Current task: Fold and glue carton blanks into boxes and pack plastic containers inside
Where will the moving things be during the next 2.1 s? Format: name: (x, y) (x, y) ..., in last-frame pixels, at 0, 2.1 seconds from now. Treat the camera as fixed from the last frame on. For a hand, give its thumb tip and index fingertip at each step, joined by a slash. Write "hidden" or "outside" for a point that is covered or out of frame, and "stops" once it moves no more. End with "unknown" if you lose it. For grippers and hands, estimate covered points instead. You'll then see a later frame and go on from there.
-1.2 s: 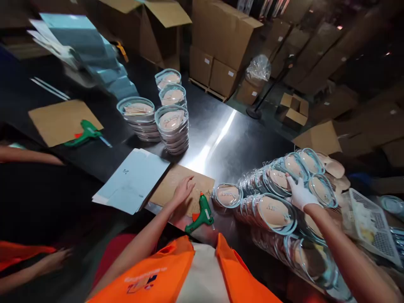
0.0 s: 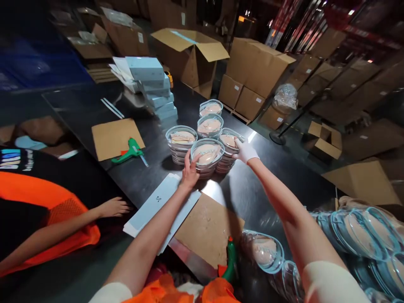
stack of clear lidded containers: (228, 150) (218, 142)
stack of clear lidded containers: (338, 231) (293, 192)
left hand: (199, 169)/(199, 156) (200, 232)/(184, 214)
right hand: (232, 156)/(235, 138) (307, 199)/(306, 195)

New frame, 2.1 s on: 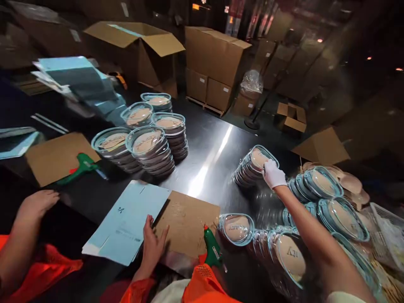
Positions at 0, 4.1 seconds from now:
stack of clear lidded containers: (254, 167) (178, 114)
stack of clear lidded containers: (279, 252) (178, 149)
right hand: (262, 170)/(262, 166) (188, 154)/(183, 138)

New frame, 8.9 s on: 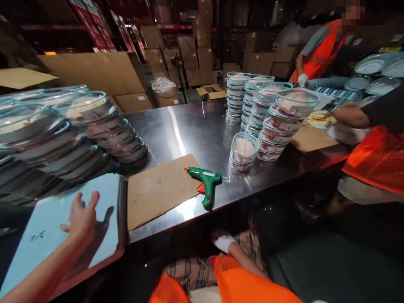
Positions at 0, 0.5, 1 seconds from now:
left hand: (89, 188)/(81, 188) (163, 283)/(168, 267) (164, 302)/(158, 290)

